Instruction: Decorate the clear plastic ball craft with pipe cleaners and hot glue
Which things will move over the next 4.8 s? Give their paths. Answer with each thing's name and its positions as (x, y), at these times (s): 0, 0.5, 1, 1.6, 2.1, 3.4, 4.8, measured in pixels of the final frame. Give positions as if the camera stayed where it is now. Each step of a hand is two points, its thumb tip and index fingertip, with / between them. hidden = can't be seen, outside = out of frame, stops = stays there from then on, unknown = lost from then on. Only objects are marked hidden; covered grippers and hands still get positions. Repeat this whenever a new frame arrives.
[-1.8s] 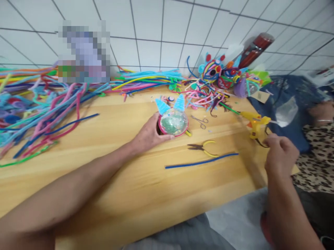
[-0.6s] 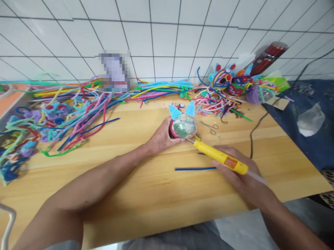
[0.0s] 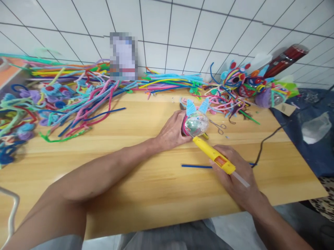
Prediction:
yellow hot glue gun: (214, 156) (212, 155) (206, 154) (203, 152) (203, 151) (204, 150) (226, 154)
right hand: (214, 160)/(210, 151) (212, 161)/(208, 150) (212, 161)/(205, 150) (208, 160)/(203, 152) (205, 158)/(203, 152) (205, 157)/(204, 153) (216, 160)/(216, 155)

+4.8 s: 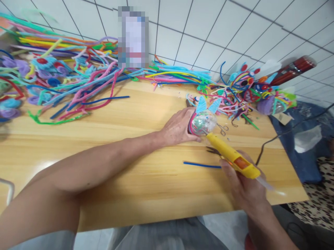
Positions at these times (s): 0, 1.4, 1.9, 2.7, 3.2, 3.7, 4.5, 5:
yellow hot glue gun: (233, 156) (238, 135) (234, 135) stops
left hand: (201, 141)/(201, 111) (199, 137)/(192, 110) stops
right hand: (222, 161)/(222, 156) (236, 139)/(230, 150) (230, 139)/(228, 150) stops

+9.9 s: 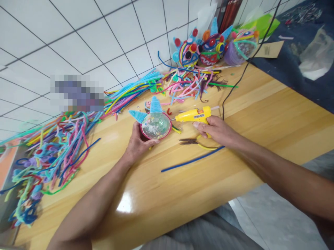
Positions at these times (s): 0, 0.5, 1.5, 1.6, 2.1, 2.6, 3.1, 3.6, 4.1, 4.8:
yellow hot glue gun: (195, 116) (195, 116) (201, 122) (198, 130) (183, 148) (183, 146) (183, 144) (184, 143) (258, 82) (268, 78)
left hand: (160, 142)/(145, 119) (160, 142)/(145, 119) (163, 138)/(149, 121) (164, 137)/(149, 119) (171, 135)/(151, 112) (169, 133)/(152, 114) (170, 134)/(152, 115) (169, 134)/(152, 115) (166, 135)/(151, 118) (166, 135)/(151, 116)
right hand: (192, 124)/(205, 134) (191, 124)/(205, 134) (191, 132)/(192, 135) (189, 140)/(190, 140) (179, 155)/(168, 149) (178, 153)/(170, 148) (176, 151)/(170, 148) (177, 151)/(171, 147) (231, 104)/(231, 103) (257, 88)/(266, 88)

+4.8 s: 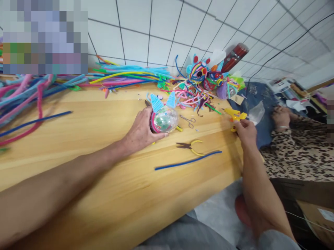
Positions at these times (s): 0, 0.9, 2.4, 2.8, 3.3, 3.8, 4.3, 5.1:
dark blue pipe cleaner: (189, 161) (187, 133) (176, 125) (176, 126) (177, 125) (187, 119) stops
left hand: (166, 134)/(158, 110) (170, 134)/(162, 110) (160, 133)/(164, 109) (158, 131)/(164, 109) (161, 131)/(163, 109) stops
right hand: (233, 121)/(237, 123) (177, 135)/(177, 138) (166, 125)/(167, 129) (166, 125)/(167, 129) (167, 125)/(166, 127) (175, 121)/(177, 121) (175, 120)/(178, 119) (174, 120)/(178, 118)

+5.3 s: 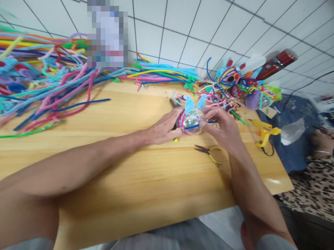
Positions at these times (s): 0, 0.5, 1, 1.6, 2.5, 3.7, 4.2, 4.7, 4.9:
dark blue pipe cleaner: (211, 122) (212, 122) (211, 123) (210, 124) (200, 124) (199, 123) (202, 125) (200, 126) (199, 126)
left hand: (184, 132)/(190, 109) (184, 132)/(190, 109) (185, 131)/(191, 110) (190, 128)/(192, 108) (188, 137)/(188, 111) stops
right hand: (200, 122)/(205, 121) (201, 123)/(204, 120) (200, 122)/(204, 121) (198, 123)/(203, 122) (202, 123)/(205, 121) (203, 123)/(205, 122) (208, 127)/(206, 130) (204, 126)/(204, 128) (202, 126)/(203, 127)

